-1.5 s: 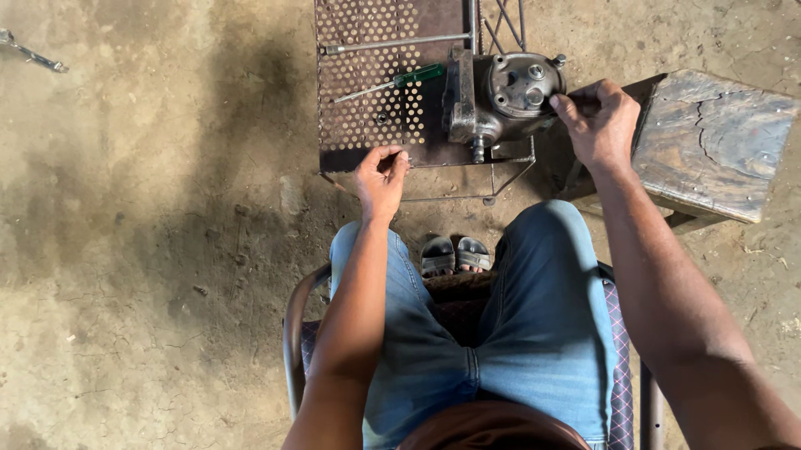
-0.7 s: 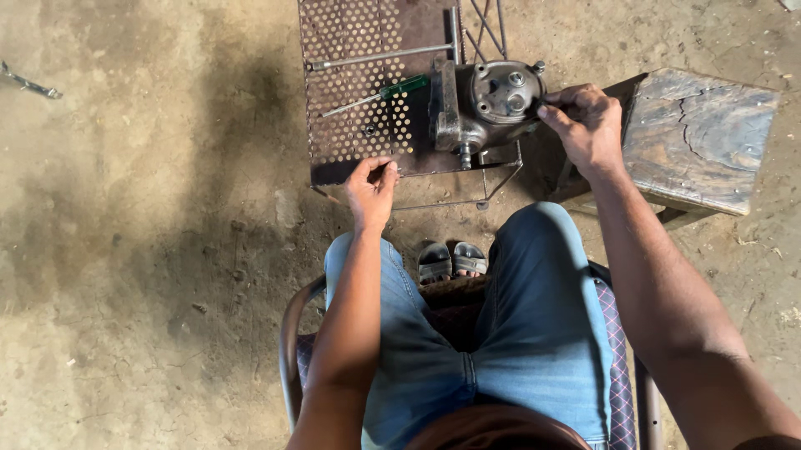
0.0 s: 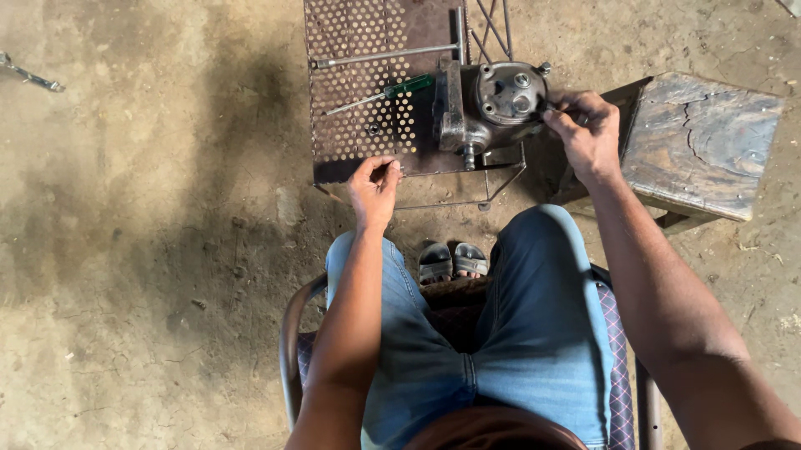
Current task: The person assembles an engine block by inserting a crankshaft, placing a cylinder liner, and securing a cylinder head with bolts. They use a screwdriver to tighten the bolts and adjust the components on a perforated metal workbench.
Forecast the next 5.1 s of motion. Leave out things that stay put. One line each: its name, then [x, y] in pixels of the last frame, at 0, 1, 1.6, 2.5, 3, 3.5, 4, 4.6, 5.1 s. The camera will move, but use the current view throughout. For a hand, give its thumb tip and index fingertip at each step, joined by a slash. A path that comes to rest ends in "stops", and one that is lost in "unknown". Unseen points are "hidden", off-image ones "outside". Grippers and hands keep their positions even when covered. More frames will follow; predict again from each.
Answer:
small steel bolt: [398, 167] [428, 108] [466, 104] hidden hidden hidden [501, 101] [498, 97] [504, 102]
small steel bolt: [547, 111] [536, 117] [529, 127] hidden hidden hidden [553, 115] [557, 118] [561, 117]
left hand: [396, 164]/[394, 161] [425, 117]/[420, 101] [465, 105]/[464, 93] [502, 131]/[503, 110] [490, 107]/[487, 106] [483, 96]/[474, 102] [497, 100]/[496, 88] [492, 98]/[495, 82] [500, 105]/[507, 90]
right hand: [545, 114]/[551, 102] [539, 120]/[547, 115] [535, 133]/[537, 125] unknown

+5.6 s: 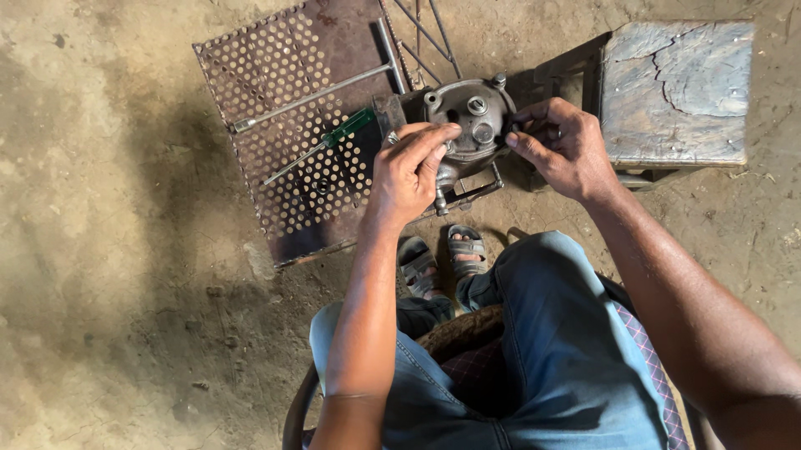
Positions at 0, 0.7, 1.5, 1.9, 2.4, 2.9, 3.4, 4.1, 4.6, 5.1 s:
small steel bolt: [513, 129] [516, 129] [516, 129] [515, 130] [516, 134] [519, 135] [522, 136] [530, 133] stops
left hand: [445, 144]/[455, 127] [451, 149]/[444, 139] [455, 152]/[436, 142] [454, 154]/[438, 141] [455, 154]/[440, 144] [453, 154]/[437, 143] [458, 157]/[439, 144] [456, 152]/[446, 140] stops
right hand: [512, 140]/[522, 121] [517, 150]/[521, 123] [516, 148]/[522, 121] [516, 148]/[522, 125] [518, 142]/[521, 129] [523, 143]/[525, 128] [522, 145]/[531, 130] [533, 138]/[536, 127] [533, 142]/[543, 127] [534, 137]/[536, 127]

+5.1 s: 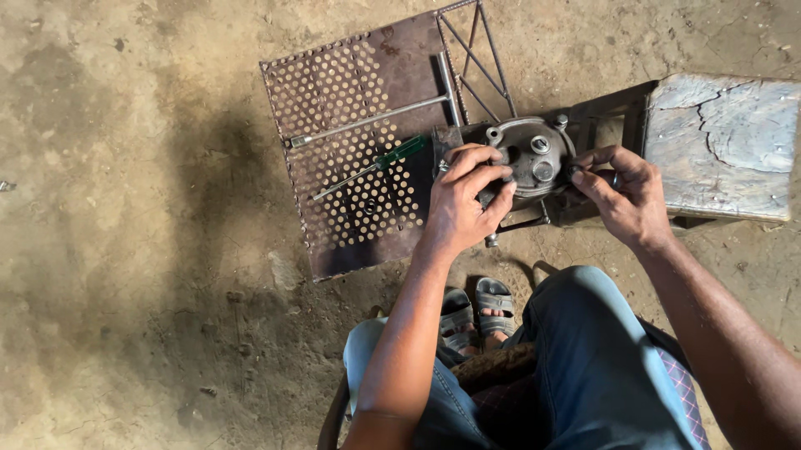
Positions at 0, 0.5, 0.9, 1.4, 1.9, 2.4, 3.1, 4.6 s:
right hand: [580, 177]/[582, 168] [577, 175]/[582, 167] [577, 175]/[580, 167] [575, 175]/[582, 169] [574, 176]/[582, 169] [575, 174]/[579, 167] [564, 176]/[578, 171] [557, 128]/[549, 110]

